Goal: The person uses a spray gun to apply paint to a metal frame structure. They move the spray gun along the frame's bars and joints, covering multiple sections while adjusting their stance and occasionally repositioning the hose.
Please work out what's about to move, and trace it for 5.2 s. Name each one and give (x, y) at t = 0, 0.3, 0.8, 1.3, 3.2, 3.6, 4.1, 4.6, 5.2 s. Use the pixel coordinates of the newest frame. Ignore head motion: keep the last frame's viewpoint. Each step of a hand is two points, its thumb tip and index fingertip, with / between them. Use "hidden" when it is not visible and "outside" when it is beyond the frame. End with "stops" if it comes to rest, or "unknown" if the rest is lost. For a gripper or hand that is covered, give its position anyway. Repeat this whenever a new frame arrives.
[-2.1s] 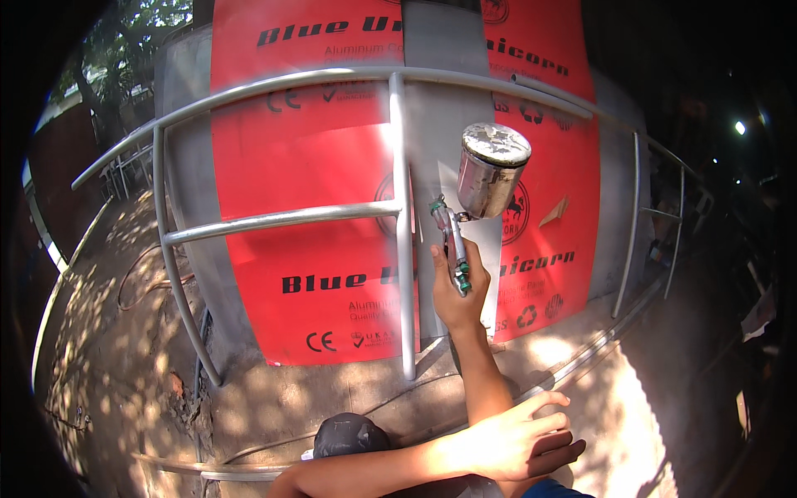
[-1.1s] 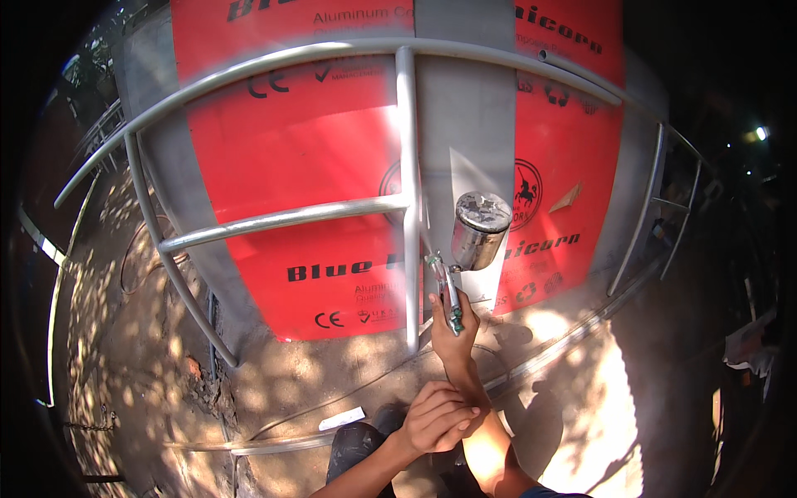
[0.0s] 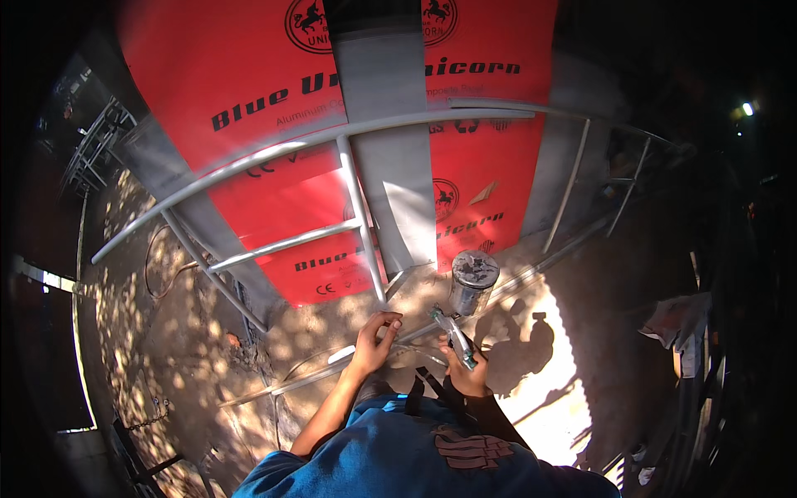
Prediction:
metal spray gun with paint cup: (462, 306) (493, 315) (532, 290) (546, 240) (437, 204) (420, 184) (433, 155) (425, 181) (426, 181)
long air hose: (411, 349) (411, 349) (411, 349) (411, 349) (463, 288) (432, 271) (408, 269) (435, 272) (438, 273)
left hand: (397, 324)/(399, 318) (483, 315)/(471, 282) (555, 294)/(520, 253) (575, 237)/(539, 206) (489, 290)/(487, 296) (467, 277)/(466, 279) (460, 283)/(456, 283) (476, 297)/(474, 293) (480, 306)/(476, 293)
right hand: (444, 347)/(446, 334) (488, 357)/(490, 343) (525, 331)/(526, 316) (547, 286)/(545, 282) (444, 227)/(442, 228) (422, 205)/(421, 206) (428, 181)/(426, 179) (426, 202)/(426, 202) (426, 201)/(425, 202)

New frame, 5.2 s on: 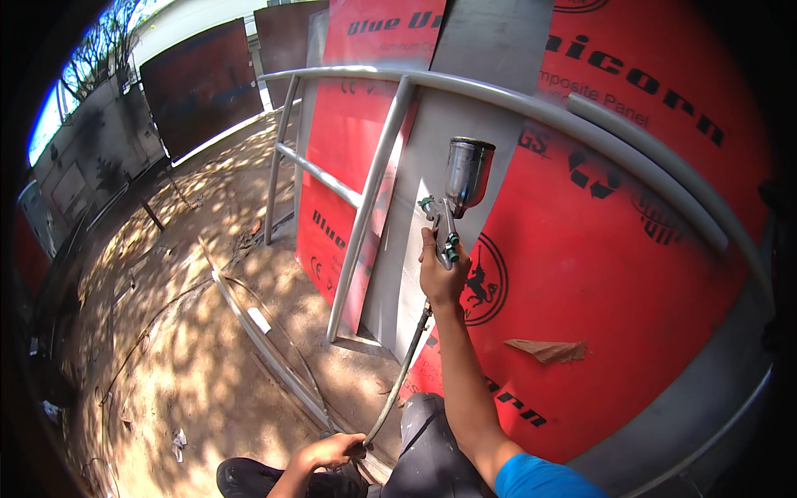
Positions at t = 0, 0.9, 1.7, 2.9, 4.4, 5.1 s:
metal spray gun with paint cup: (455, 208) (487, 163) (458, 197) (432, 249) (440, 259) (414, 289)
long air hose: (397, 388) (391, 361) (397, 387) (401, 431) (391, 428) (384, 442)
left hand: (347, 458)/(371, 446) (368, 431)/(371, 418) (342, 458)/(369, 442) (343, 477)/(360, 471) (337, 469)/(345, 459) (309, 462)/(324, 455)
right hand: (425, 231)/(429, 238) (446, 188)/(449, 193) (428, 223)/(432, 230) (411, 278)/(412, 283) (415, 289)/(419, 293) (395, 320)/(400, 320)

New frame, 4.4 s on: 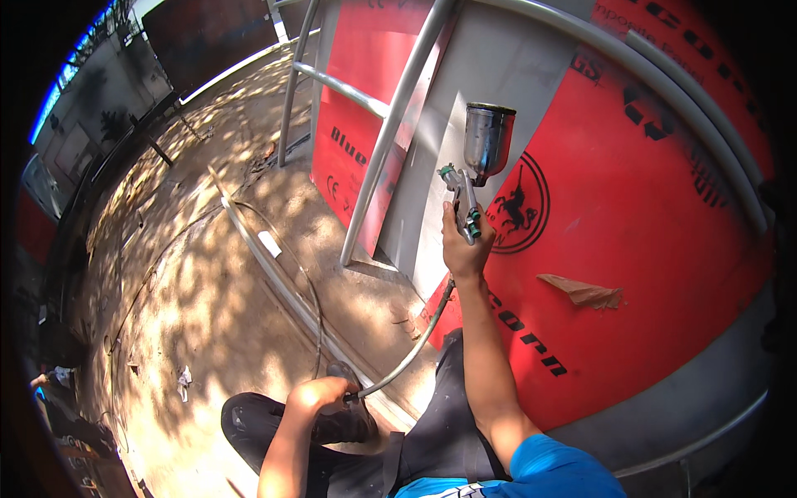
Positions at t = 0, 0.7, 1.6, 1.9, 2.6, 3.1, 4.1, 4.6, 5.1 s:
metal spray gun with paint cup: (477, 176) (443, 208) (466, 148) (481, 123) (452, 178) (440, 196) (524, 64) (474, 101) (484, 78)
long air hose: (405, 362) (395, 377) (390, 337) (389, 320) (393, 358) (387, 365) (411, 277) (425, 319) (427, 299)
left hand: (344, 406)/(354, 395) (316, 399)/(332, 391) (322, 382)/(334, 369) (326, 372)/(337, 359) (315, 383)/(327, 374) (305, 382)/(318, 374) (330, 337)/(346, 316) (337, 349)/(353, 333) (337, 349)/(355, 327)
right hand: (447, 205)/(451, 210) (420, 241)/(425, 242) (436, 176)/(441, 183) (440, 153)/(447, 154) (426, 212)/(431, 210) (415, 226)/(421, 232) (482, 88)/(490, 94) (452, 133)/(459, 140) (456, 106)/(464, 117)

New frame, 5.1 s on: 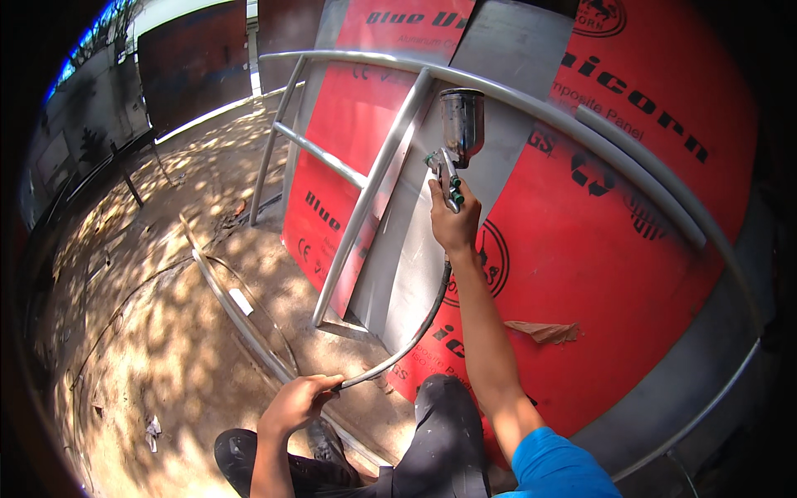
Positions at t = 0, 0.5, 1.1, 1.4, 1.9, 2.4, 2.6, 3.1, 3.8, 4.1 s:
metal spray gun with paint cup: (457, 158) (485, 129) (468, 143) (443, 171) (432, 207) (384, 303) (388, 314) (412, 292) (350, 354) (382, 357)
long air hose: (406, 350) (399, 323) (413, 340) (415, 371) (412, 393) (382, 441) (372, 438) (366, 420) (367, 458) (367, 458)
left hand: (326, 398)/(343, 377) (328, 377)/(346, 362) (332, 383)/(348, 365) (334, 399)/(355, 383) (329, 415)/(352, 402) (299, 435)/(313, 429) (302, 433)/(312, 430) (308, 442)/(310, 433) (371, 338)/(340, 309) (392, 356)/(378, 323)
right hand: (433, 182)/(439, 191) (454, 149)/(458, 154) (445, 168)/(451, 171) (425, 201)/(429, 205) (416, 235)/(422, 239) (374, 331)/(377, 335) (372, 337)/(377, 341) (387, 325)/(393, 322) (346, 391)/(342, 383) (351, 379)/(352, 371)

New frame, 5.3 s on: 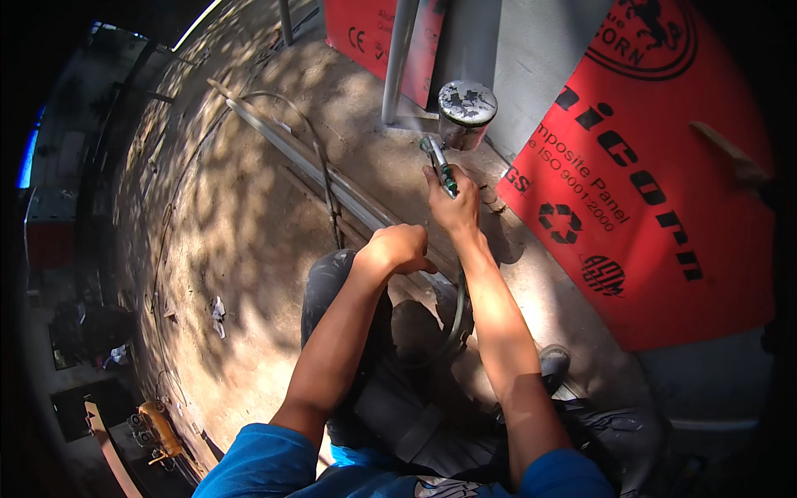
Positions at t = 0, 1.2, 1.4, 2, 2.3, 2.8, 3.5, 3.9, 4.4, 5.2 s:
metal spray gun with paint cup: (453, 142) (452, 124) (446, 133) (463, 116) (483, 92) (497, 69) (443, 119) (437, 131) (461, 107) (506, 61)
right hand: (426, 169)/(438, 178) (429, 154)/(443, 167) (426, 165)/(440, 173) (434, 144)/(447, 157) (441, 117)/(455, 135) (448, 94)/(462, 98) (420, 152)/(434, 162) (418, 164)/(430, 168) (432, 137)/(449, 153) (460, 87)/(471, 88)

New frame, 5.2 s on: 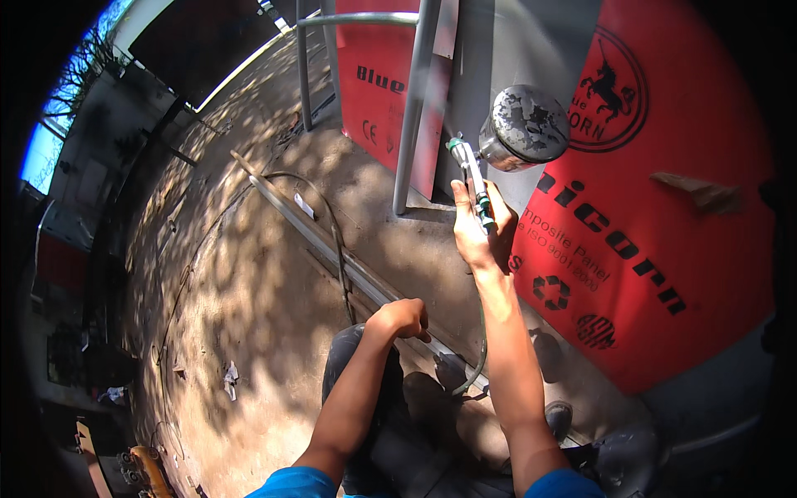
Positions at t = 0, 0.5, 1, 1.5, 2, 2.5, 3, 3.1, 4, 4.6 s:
metal spray gun with paint cup: (492, 158) (469, 184) (511, 142) (550, 126) (507, 163) (515, 88) outside outside (479, 175) (465, 191)
left hand: (424, 343)/(422, 327) (427, 337)/(424, 322) (429, 333)/(427, 320) (459, 322)/(460, 307) (476, 284)/(480, 273) (442, 279)/(444, 272) (439, 277)/(442, 272) (438, 278)/(441, 273) (448, 292)/(453, 288) (432, 297)/(437, 289)
right hand: (457, 184)/(466, 183) (443, 216)/(451, 224) (475, 170)/(483, 184) (496, 144)/(501, 152) (474, 199)/(478, 208) (480, 113)/(489, 139) outside outside (464, 211)/(476, 224) (447, 224)/(460, 237)

